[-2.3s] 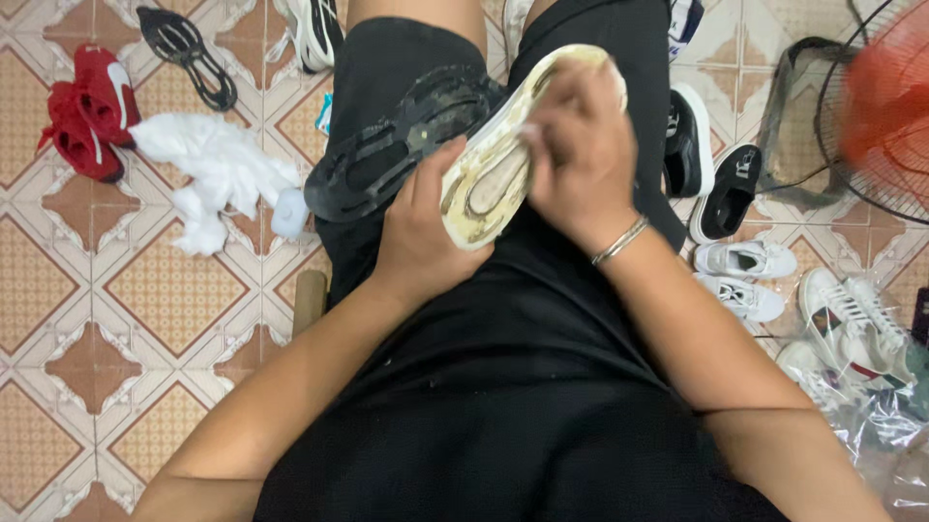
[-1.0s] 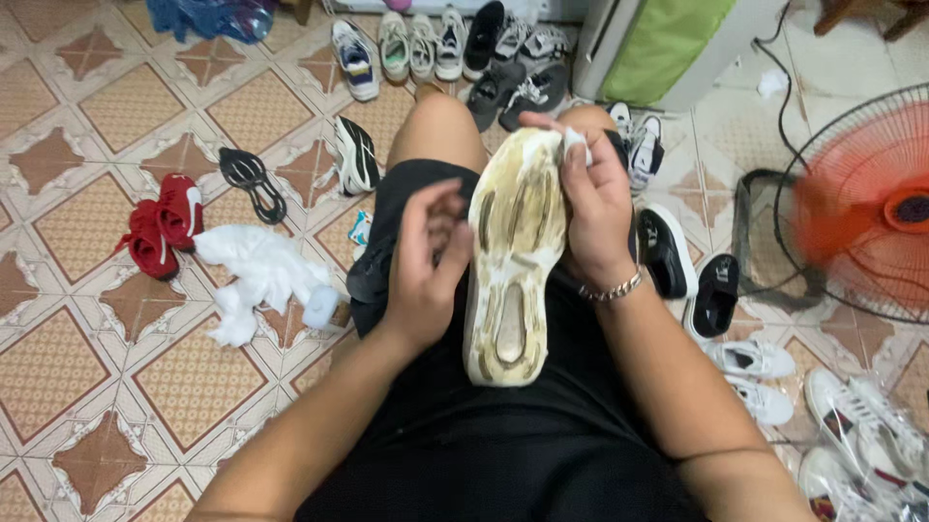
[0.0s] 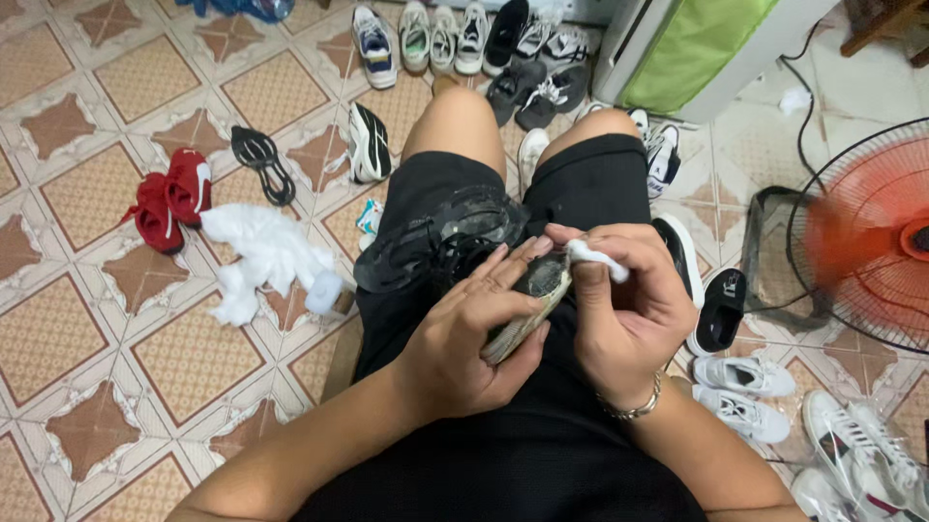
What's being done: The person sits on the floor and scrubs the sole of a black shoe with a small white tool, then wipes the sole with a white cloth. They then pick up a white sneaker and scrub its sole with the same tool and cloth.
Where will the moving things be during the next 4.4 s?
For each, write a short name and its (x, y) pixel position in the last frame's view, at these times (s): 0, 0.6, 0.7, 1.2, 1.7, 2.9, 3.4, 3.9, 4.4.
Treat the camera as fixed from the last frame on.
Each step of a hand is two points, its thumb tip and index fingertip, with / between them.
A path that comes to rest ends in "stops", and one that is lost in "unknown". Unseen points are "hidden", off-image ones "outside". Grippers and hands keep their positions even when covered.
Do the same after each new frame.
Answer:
small white cotton wad: (595, 258) (557, 303) (569, 283) (549, 288) (613, 226) (584, 272) (596, 267) (587, 265) (617, 245)
left hand: (547, 333)/(524, 293) (548, 313)/(534, 244) (549, 309)/(535, 239) (541, 300)/(523, 229) (536, 275)/(516, 236) (492, 268)/(497, 259) (498, 272)/(496, 251) (484, 272)/(504, 255) (500, 238)/(500, 231)
right hand: (583, 259)/(590, 248) (557, 281)/(555, 280) (579, 254)/(569, 257) (563, 268)/(550, 265) (604, 224)/(625, 221) (578, 262)/(601, 256) (583, 262)/(610, 257) (579, 258)/(601, 251) (602, 238)/(624, 233)

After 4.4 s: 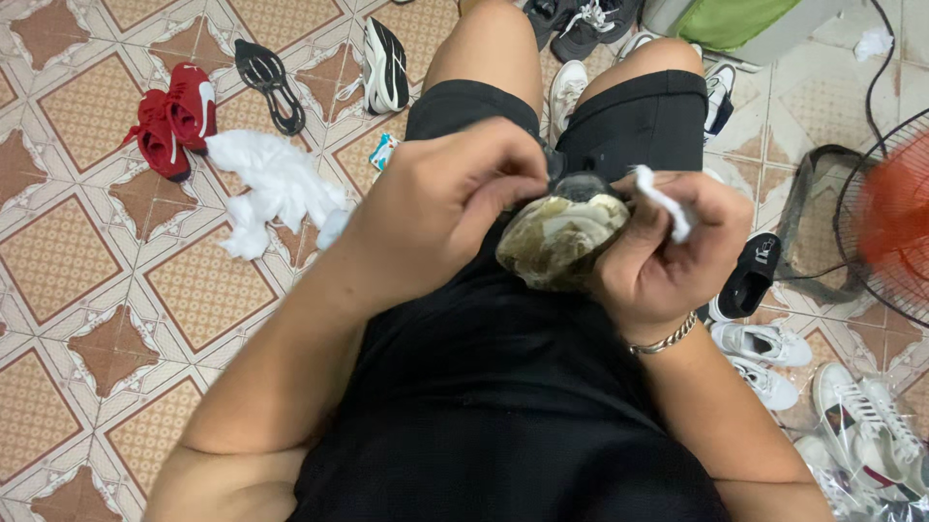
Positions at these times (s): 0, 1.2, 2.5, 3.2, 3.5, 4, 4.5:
black shoe with stained white sole: (560, 236) (577, 203) (578, 204) (557, 185) (549, 185) stops
small white cotton wad: (663, 202) (673, 150) (686, 142) (636, 85) (627, 88) (621, 97) (620, 97)
left hand: (532, 186)/(533, 178) (534, 191)/(551, 124) (527, 169)/(581, 138) (527, 125)/(518, 111) (523, 147)/(509, 123) (504, 141)/(507, 149) (515, 144)/(506, 124)
right hand: (647, 193)/(674, 187) (662, 142)/(670, 142) (672, 135)/(681, 132) (619, 79)/(626, 83) (615, 80)/(616, 87) (607, 90)/(613, 94) (606, 92)/(612, 86)

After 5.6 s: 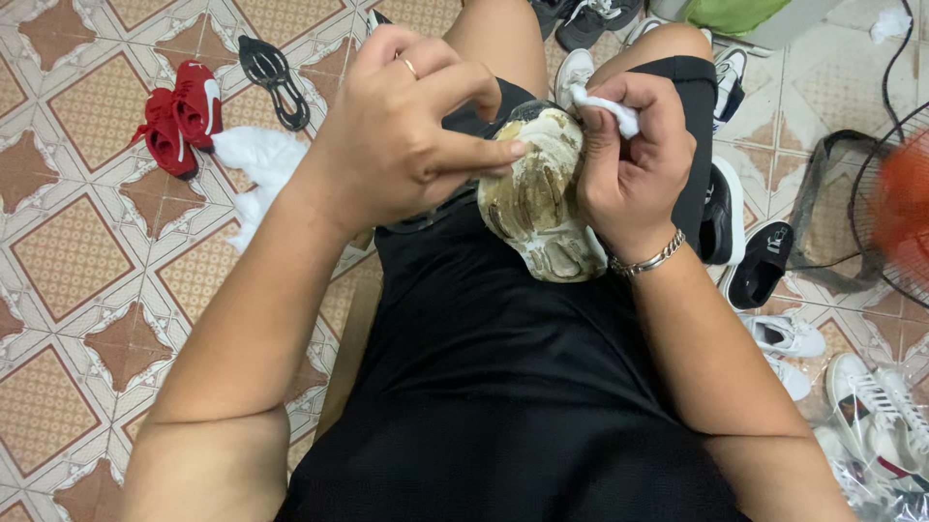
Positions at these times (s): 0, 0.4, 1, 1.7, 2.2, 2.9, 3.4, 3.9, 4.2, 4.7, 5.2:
black shoe with stained white sole: (543, 191) (545, 187) (558, 183) (565, 193) (573, 197) (575, 197) (571, 203) (579, 196) (576, 197) (579, 195) (584, 190)
small white cotton wad: (608, 109) (620, 99) (645, 93) (654, 110) (666, 116) (667, 119) (660, 133) (676, 106) (676, 111) (677, 103) (685, 101)
left hand: (497, 173)/(515, 159) (496, 141)/(499, 130) (481, 127)/(477, 128) (538, 159)/(512, 89) (563, 170)/(564, 95) (571, 172)/(570, 94) (565, 182)/(563, 108) (562, 176)/(570, 96) (565, 196)/(560, 102) (570, 167)/(566, 94) (551, 219)/(561, 98)
right hand: (591, 99)/(603, 96) (602, 90)/(610, 93) (635, 86)/(637, 90) (643, 105)/(645, 108) (653, 112)/(656, 113) (656, 115)/(663, 111) (650, 127)/(654, 119) (661, 103)/(662, 107) (662, 108)/(662, 113) (664, 101)/(662, 107) (674, 98)/(674, 98)

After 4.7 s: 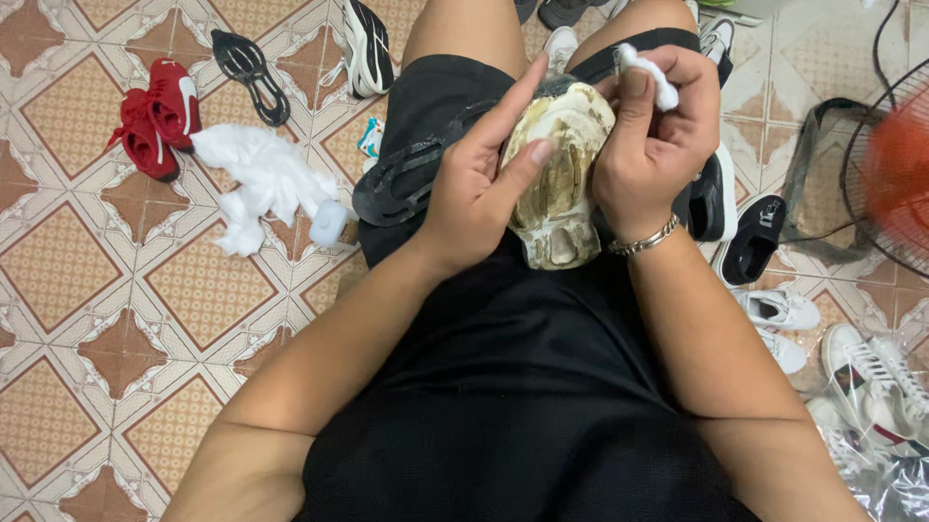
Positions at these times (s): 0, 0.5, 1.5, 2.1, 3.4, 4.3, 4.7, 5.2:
small white cotton wad: (650, 75) (658, 73) (594, 159) (597, 159) (584, 156) (550, 185) (588, 134) (559, 160)
left hand: (544, 147)/(536, 72) (529, 202)/(531, 76) (579, 192)/(561, 98) (578, 199)/(563, 107) (567, 185)/(549, 81) (556, 191)/(549, 92) (564, 193)/(551, 94) (560, 189)/(557, 103)
right hand: (636, 73)/(636, 80) (647, 70)/(647, 70) (608, 158)/(594, 145) (604, 146)/(584, 135) (593, 152)/(569, 134) (564, 178)/(547, 168) (580, 112)/(580, 108) (565, 140)/(553, 133)

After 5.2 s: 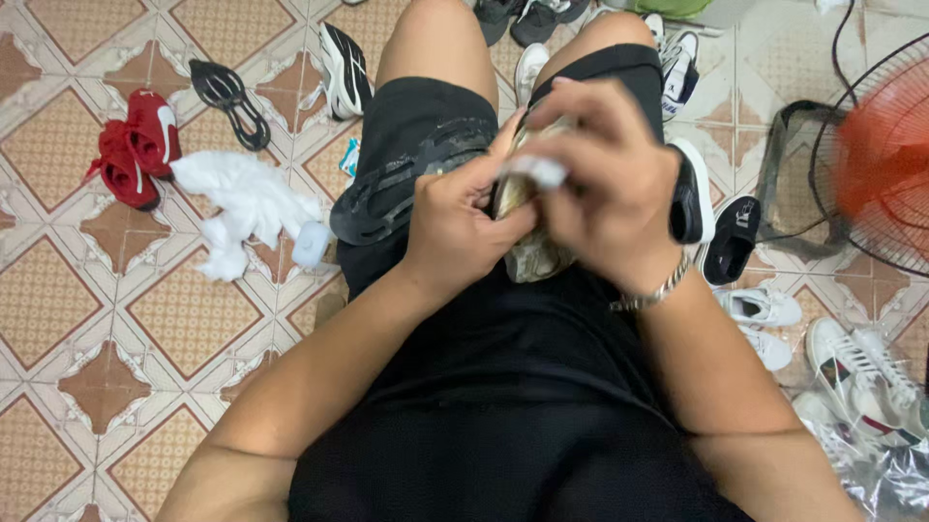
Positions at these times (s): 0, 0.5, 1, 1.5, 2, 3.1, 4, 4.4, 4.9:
black shoe with stained white sole: (528, 197) (534, 191) (530, 186) (533, 189) (525, 190) (528, 182) (505, 178) (498, 178) (527, 183)
small white cotton wad: (533, 170) (526, 197) (548, 157) (558, 146) (534, 174) (555, 145) (647, 88) (619, 101) hidden
left hand: (537, 198)/(529, 114) (536, 199)/(523, 113) (539, 206)/(511, 96) (538, 204)/(510, 101) (535, 207)/(504, 104) (541, 199)/(506, 98) (495, 174)/(461, 98) (464, 162)/(456, 151) (488, 176)/(468, 176)
right hand: (537, 150)/(524, 144) (543, 190)/(522, 183) (562, 144)/(534, 136) (554, 127)/(542, 112) (547, 168)/(531, 154) (554, 132)/(545, 119) (657, 96)/(633, 86) (639, 99)/(611, 100) (595, 97)/(582, 67)

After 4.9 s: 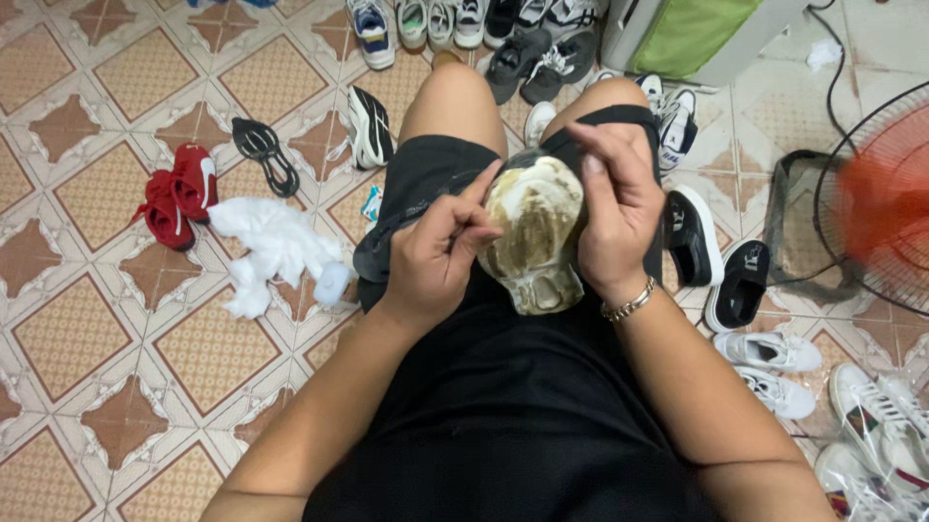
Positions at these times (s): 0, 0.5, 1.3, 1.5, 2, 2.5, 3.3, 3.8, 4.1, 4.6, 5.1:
left hand: (496, 223)/(478, 223) (509, 227)/(500, 193) (500, 213)/(470, 210) (488, 226)/(460, 226) (497, 209)/(495, 194) (503, 185)/(511, 163) (494, 200)/(496, 173) (502, 192)/(493, 180) (498, 187)/(488, 180) (495, 212)/(491, 173) (494, 195)/(483, 195)
right hand: (591, 155)/(579, 130) (537, 175)/(535, 157) (527, 178)/(526, 158) (529, 178)/(527, 154) (538, 170)/(534, 155) (539, 171)/(534, 158) (536, 171)/(528, 160) (540, 169)/(532, 158) (536, 175)/(528, 165) stops

